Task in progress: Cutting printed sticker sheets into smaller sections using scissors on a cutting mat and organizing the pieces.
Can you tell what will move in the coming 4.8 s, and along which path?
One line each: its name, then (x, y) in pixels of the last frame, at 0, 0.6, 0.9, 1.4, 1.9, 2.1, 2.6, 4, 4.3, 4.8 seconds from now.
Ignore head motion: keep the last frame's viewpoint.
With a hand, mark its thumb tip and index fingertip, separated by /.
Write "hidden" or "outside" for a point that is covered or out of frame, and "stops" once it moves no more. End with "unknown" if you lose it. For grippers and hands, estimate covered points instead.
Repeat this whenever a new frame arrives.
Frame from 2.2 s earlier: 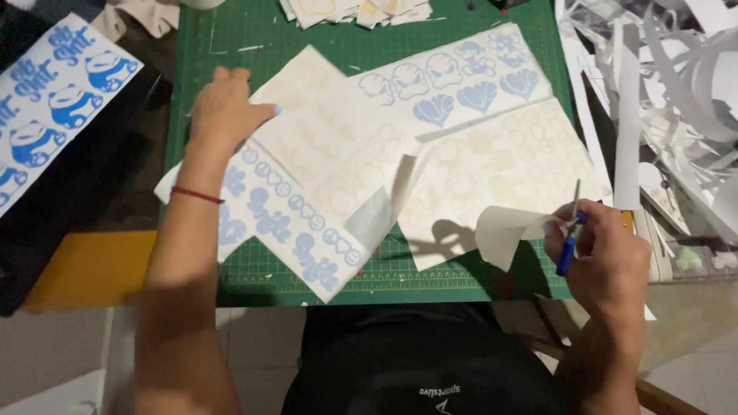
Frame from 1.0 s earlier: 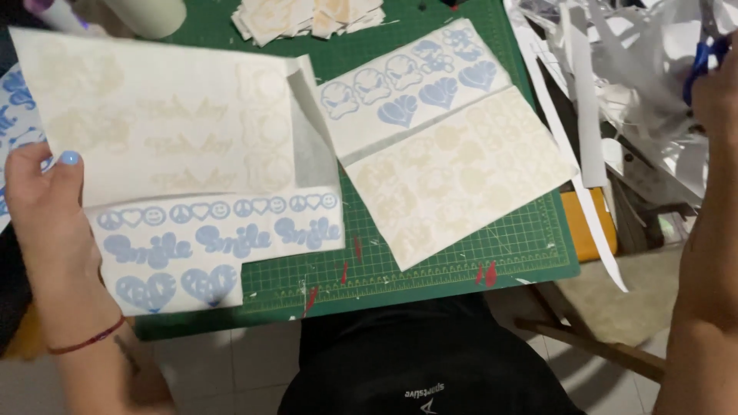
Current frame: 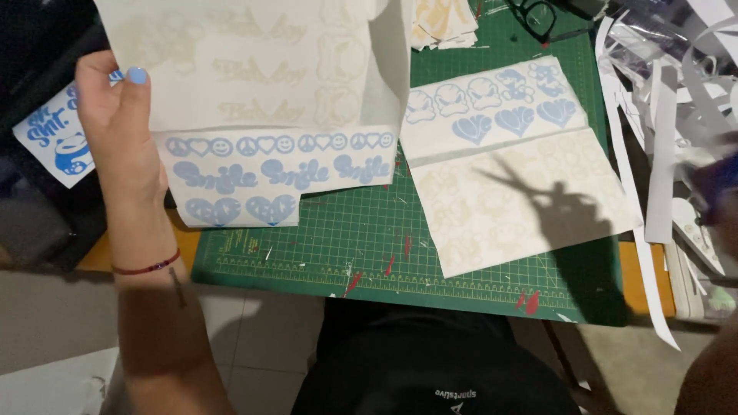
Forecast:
blue-handled scissors: hidden (479, 176) (468, 176) (479, 176) (503, 98) (509, 103) (539, 97) (505, 175) (508, 176) (523, 182)
sticker sheet with blue Smile and cream Bad boy designs: (263, 98) (288, 99) (297, 100) (292, 100) (317, 79) (320, 81) (327, 83) (297, 79) (299, 83) (308, 85)
left hand: (137, 70)/(129, 60) (171, 48)/(165, 33) (185, 52)/(181, 38) (175, 54)/(169, 39) (171, 33)/(171, 18) (177, 39)/(174, 21) (213, 86)/(186, 23) (168, 38)/outside (167, 40)/outside (171, 39)/outside
right hand: (649, 181)/(680, 147) (480, 214)/(484, 182) (477, 213)/(472, 182) (490, 208)/(483, 195) (466, 135)/(477, 138) (470, 136)/(486, 143) (495, 130)/(498, 121) (520, 224)/(505, 184) (522, 223)/(509, 189) (531, 222)/(531, 200)

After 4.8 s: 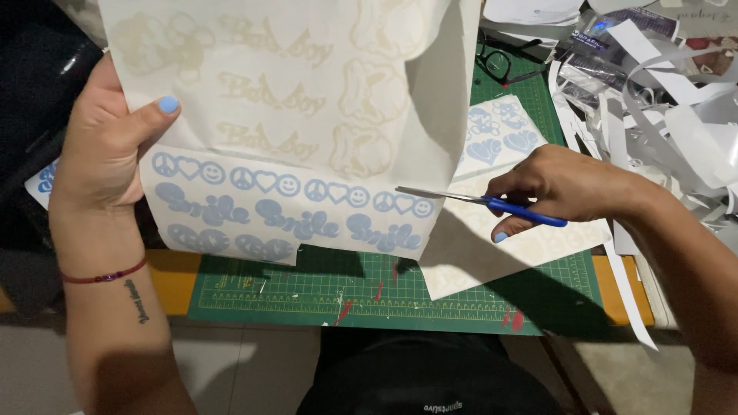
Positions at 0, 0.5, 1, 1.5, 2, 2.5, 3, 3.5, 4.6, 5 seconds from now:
blue-handled scissors: (487, 202) (483, 210) (474, 211) (484, 223) (478, 225) (489, 214) (479, 230) (465, 192) (476, 189) (471, 189)
sticker sheet with blue Smile and cream Bad boy designs: (292, 129) (300, 135) (318, 139) (338, 143) (337, 143) (343, 143) (344, 166) (348, 173) (347, 175) (356, 177)
left hand: (177, 98)/(168, 39) (187, 104)/(180, 41) (203, 105)/(194, 41) (229, 115)/(222, 57) (232, 112)/(225, 53) (241, 136)/(216, 82) (244, 153)/(224, 105) (247, 189)/(213, 146) (255, 218)/(208, 173) (266, 223)/(218, 179)
right hand: (497, 237)/(497, 217) (496, 247)/(487, 224) (484, 247)/(479, 227) (494, 247)/(495, 244) (487, 248)/(493, 246) (474, 252)/(470, 236) (477, 278)/(451, 250) (471, 271)/(454, 246) (483, 275)/(484, 259) (479, 240)/(480, 234)

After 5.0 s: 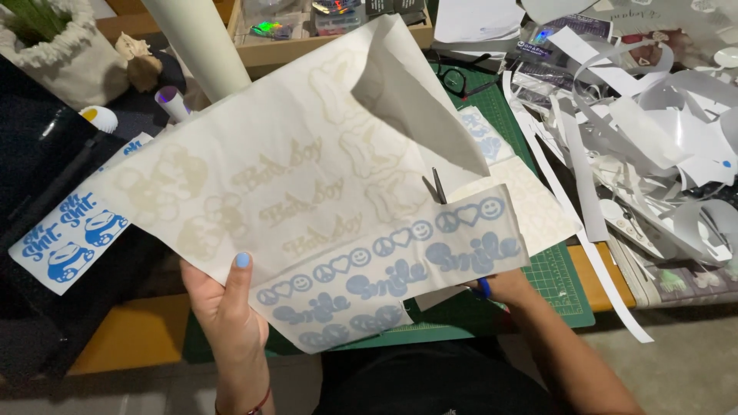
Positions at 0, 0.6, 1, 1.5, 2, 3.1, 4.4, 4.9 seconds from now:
blue-handled scissors: (443, 198) (441, 197) (434, 212) (438, 219) (442, 217) (419, 192) (411, 204) (415, 204)
sticker sheet with blue Smile and cream Bad boy designs: (325, 202) (325, 208) (325, 216) (339, 227) (341, 224) (350, 232) (351, 227) (344, 226)
left hand: (243, 256)/(193, 221) (245, 260)/(198, 221) (244, 254)/(204, 216) (253, 256)/(219, 218) (257, 258)/(221, 219) (300, 130)/(312, 121) (334, 80)/(313, 101) (341, 81)/(318, 103)
right hand: (456, 246)/(458, 241) (467, 249)/(470, 244) (470, 252)/(473, 248) (469, 256)/(473, 253) (473, 258)/(478, 256) (472, 257)/(479, 254) (428, 246)/(420, 240) (419, 234)/(403, 220)

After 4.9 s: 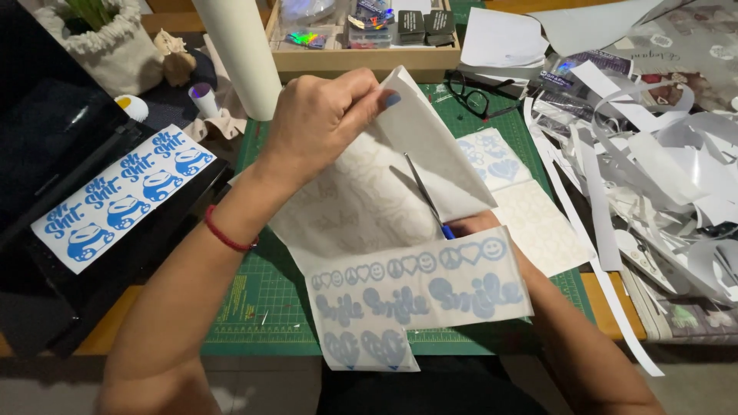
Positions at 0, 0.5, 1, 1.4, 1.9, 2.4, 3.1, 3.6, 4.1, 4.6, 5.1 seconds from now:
blue-handled scissors: (438, 217) (441, 213) (443, 206) (443, 199) (553, 230) (443, 216) (428, 198) (429, 198) (439, 200) (470, 210) (492, 205)
sticker sheet with blue Smile and cream Bad boy designs: (375, 231) (372, 228) (371, 227) (361, 224) (312, 218) (327, 222) (337, 222) (344, 221) (354, 223) (342, 231) (333, 221)
left hand: (387, 92)/(362, 111) (386, 89)/(366, 111) (351, 131)/(355, 130) (352, 122)/(347, 136) (326, 103)/(281, 114) (353, 128)/(340, 135) (371, 129)/(356, 139) (412, 79)/(372, 112) (417, 82)/(377, 114) (369, 125)/(351, 142) (370, 107)/(348, 129)
right hand: (440, 246)/(425, 231) (464, 245)/(452, 229) (445, 232)/(435, 209) (445, 235)/(436, 216) (547, 267)/(528, 264) (430, 250)/(443, 253) (414, 227)/(416, 206) (421, 232)/(416, 209) (435, 233)/(422, 210) (477, 243)/(448, 231) (496, 228)/(473, 209)

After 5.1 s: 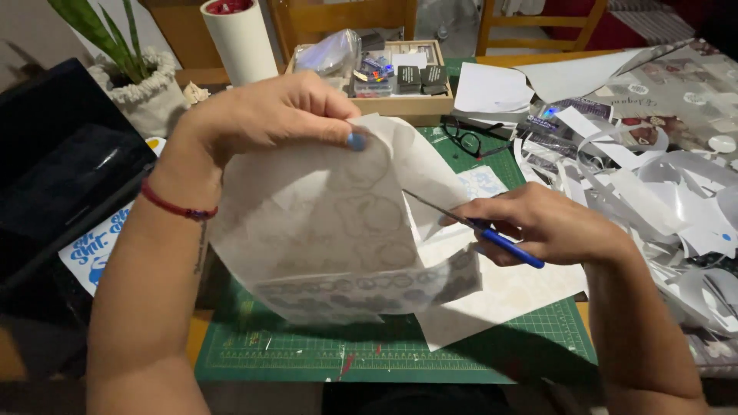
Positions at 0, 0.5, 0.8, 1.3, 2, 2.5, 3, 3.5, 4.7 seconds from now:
blue-handled scissors: (475, 227) (471, 222) (450, 227) (439, 239) (433, 234) (435, 236) (439, 239) (440, 236) (563, 171)
sticker sheet with blue Smile and cream Bad boy designs: (334, 236) (375, 258) (362, 239) (362, 253) (364, 261) (357, 265) (363, 265) (369, 276) (356, 267)
left hand: (366, 143)/(348, 160) (376, 127)/(361, 145) (369, 117)/(351, 135) (369, 146)/(355, 161) (371, 160)/(353, 176) (372, 162)/(358, 178) (377, 165)/(364, 179) (385, 176)/(367, 192) (367, 167)/(339, 177)
right hand: (479, 248)/(459, 231) (464, 264)/(440, 224) (452, 283)/(439, 244) (435, 274)/(427, 253) (420, 265)/(416, 241) (425, 264)/(426, 250) (424, 263)/(428, 251) (429, 264)/(428, 247) (542, 180)/(551, 185)

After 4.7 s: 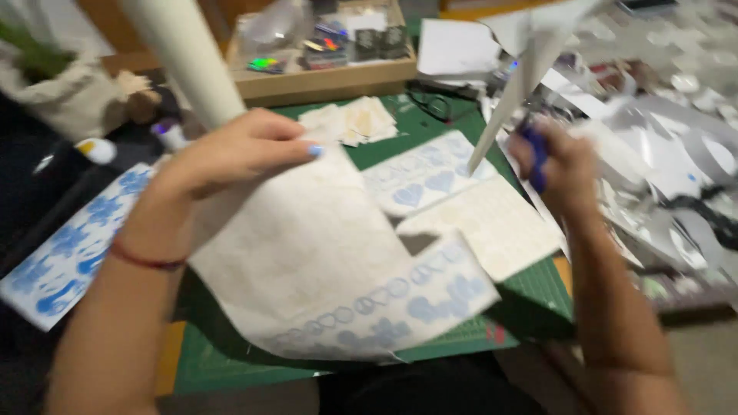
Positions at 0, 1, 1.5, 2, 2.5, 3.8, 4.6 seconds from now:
blue-handled scissors: (530, 129) (637, 102) (627, 103) (632, 152) (475, 240) (476, 247) (439, 276)
sticker sheet with blue Smile and cream Bad boy designs: (325, 259) (320, 247) (320, 257) (320, 257) (320, 257) (314, 275) (338, 274)
translucent white offcut strip: (525, 69) (612, 121) (554, 145) (554, 145) (554, 145) hidden hidden
left hand: (318, 151)/(288, 166) (305, 157)/(298, 153) (367, 161)/(369, 138) (452, 263)/(454, 268) (255, 326)/(262, 304) (321, 368)/(336, 340) (406, 367)/(395, 316)
right hand: (509, 141)/(519, 145) (613, 108)/(630, 109) (608, 102)/(617, 116) (609, 171)/(588, 153) (453, 276)/(450, 252) (455, 265)/(454, 257) (419, 305)/(423, 291)

